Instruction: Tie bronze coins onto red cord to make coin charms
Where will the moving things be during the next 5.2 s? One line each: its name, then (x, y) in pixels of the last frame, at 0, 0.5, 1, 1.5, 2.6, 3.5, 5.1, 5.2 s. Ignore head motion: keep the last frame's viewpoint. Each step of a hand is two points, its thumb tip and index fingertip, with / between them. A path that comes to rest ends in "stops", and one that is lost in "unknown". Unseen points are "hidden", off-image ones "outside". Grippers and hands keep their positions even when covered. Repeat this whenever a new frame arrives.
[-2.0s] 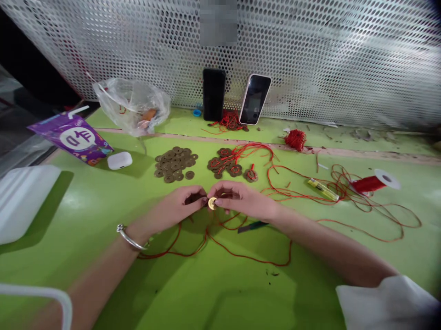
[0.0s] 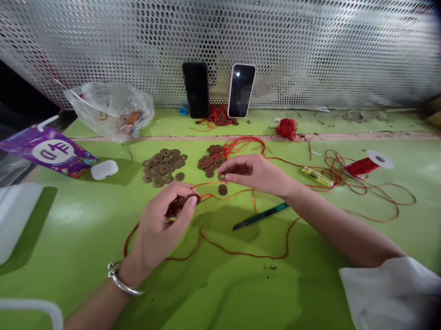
bronze coin: (195, 199) (192, 197) (193, 197) (195, 197) (209, 199) (197, 196) (202, 197) (203, 197)
string of bronze coins: (186, 202) (180, 201) (180, 201) (182, 201) (194, 206) (189, 199) (196, 198) (197, 198)
left hand: (194, 199)/(197, 205) (189, 197)/(192, 200) (192, 197)/(194, 203) (194, 199)/(195, 203) (205, 205)/(206, 210) (201, 197)/(201, 204) (200, 196)/(194, 207) (202, 197)/(195, 207)
right hand: (222, 180)/(218, 175) (224, 180)/(218, 176) (226, 175)/(221, 171) (226, 176)/(220, 173) (219, 204)/(202, 193) (239, 161)/(243, 163) unknown

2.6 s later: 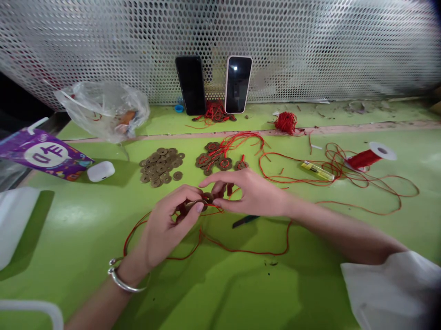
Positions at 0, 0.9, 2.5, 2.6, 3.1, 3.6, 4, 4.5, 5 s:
bronze coin: (207, 198) (194, 195) (199, 196) (201, 196) (207, 198) (208, 195) (208, 198) stops
string of bronze coins: (192, 205) (185, 199) (194, 198) (194, 198) (196, 201) (196, 200) (196, 202) stops
left hand: (203, 204)/(204, 209) (198, 196)/(199, 204) (198, 195)/(192, 206) (199, 196)/(193, 206) (205, 201)/(199, 209) (206, 200)/(204, 204) (206, 200)/(204, 206) (207, 205)/(206, 207) (209, 204)/(205, 207)
right hand: (217, 203)/(199, 192) (236, 158)/(240, 160) unknown

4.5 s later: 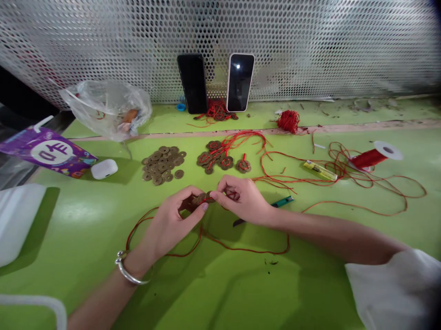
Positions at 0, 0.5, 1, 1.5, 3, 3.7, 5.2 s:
left hand: (208, 204)/(207, 205) (210, 202)/(206, 205) (210, 203)/(206, 207) (205, 204)/(207, 191) stops
right hand: (209, 197)/(221, 199) (210, 198)/(219, 200) (209, 201)/(222, 210) (213, 195)/(227, 204) (212, 196)/(232, 204) (210, 200)/(236, 205) (219, 192)/(236, 202)

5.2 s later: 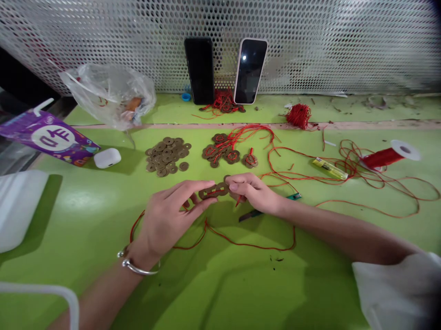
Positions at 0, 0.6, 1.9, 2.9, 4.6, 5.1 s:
bronze coin: (223, 188) (222, 187) (209, 188) (200, 194) (196, 181) hidden
string of bronze coins: (212, 191) (211, 190) (203, 190) (195, 195) (189, 184) (183, 188)
left hand: (213, 201)/(215, 186) (212, 199)/(207, 187) (213, 189)/(206, 193) (196, 196)/(189, 198) (199, 182)/(191, 188) (200, 185)/(191, 186)
right hand: (226, 185)/(243, 196) (225, 189)/(243, 198) (228, 173)/(228, 189) (236, 188)/(215, 206) (252, 167)/(249, 172) unknown

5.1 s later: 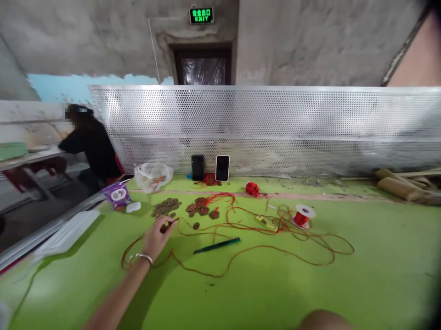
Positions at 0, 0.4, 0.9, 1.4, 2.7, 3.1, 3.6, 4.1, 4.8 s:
string of bronze coins: (170, 224) (170, 227) (173, 233) (172, 235) (174, 238) (180, 241) (185, 244) (187, 245) (183, 247)
long red cord: (172, 253) (173, 256) (174, 260) (178, 265) (184, 268) (187, 268) stops
left hand: (178, 222)/(174, 225) (177, 224)/(175, 228) (180, 234)/(176, 235) (177, 237)/(174, 237) (177, 238)/(178, 238) (182, 242)/(182, 241) (187, 246)/(184, 247) (189, 247)/(187, 247) (183, 249)/(185, 247)

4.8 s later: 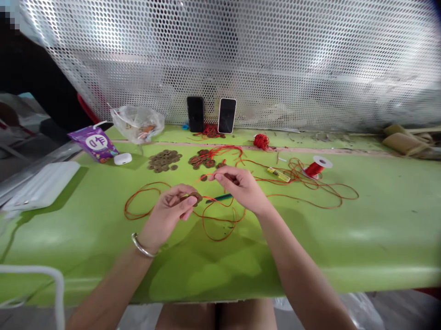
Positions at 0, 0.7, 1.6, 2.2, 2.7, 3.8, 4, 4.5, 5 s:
string of bronze coins: (194, 197) (186, 195) (186, 194) (194, 193) (192, 196) (194, 190) (195, 192) (199, 191) (208, 182)
left hand: (195, 199)/(196, 197) (190, 194)/(186, 196) (190, 195)/(188, 197) (199, 195)/(195, 196) (201, 193)/(195, 196) (200, 191)/(192, 196) (202, 192)/(194, 196) (206, 191)/(200, 194) (214, 184)/(209, 187)
right hand: (214, 177)/(210, 185) (217, 178)/(214, 187) (209, 189)/(210, 197) (205, 189)/(200, 189) (194, 196)/(194, 197) (305, 143)/(305, 141) (311, 144)/(311, 142) (239, 164)/(246, 140) (214, 182)/(218, 192)

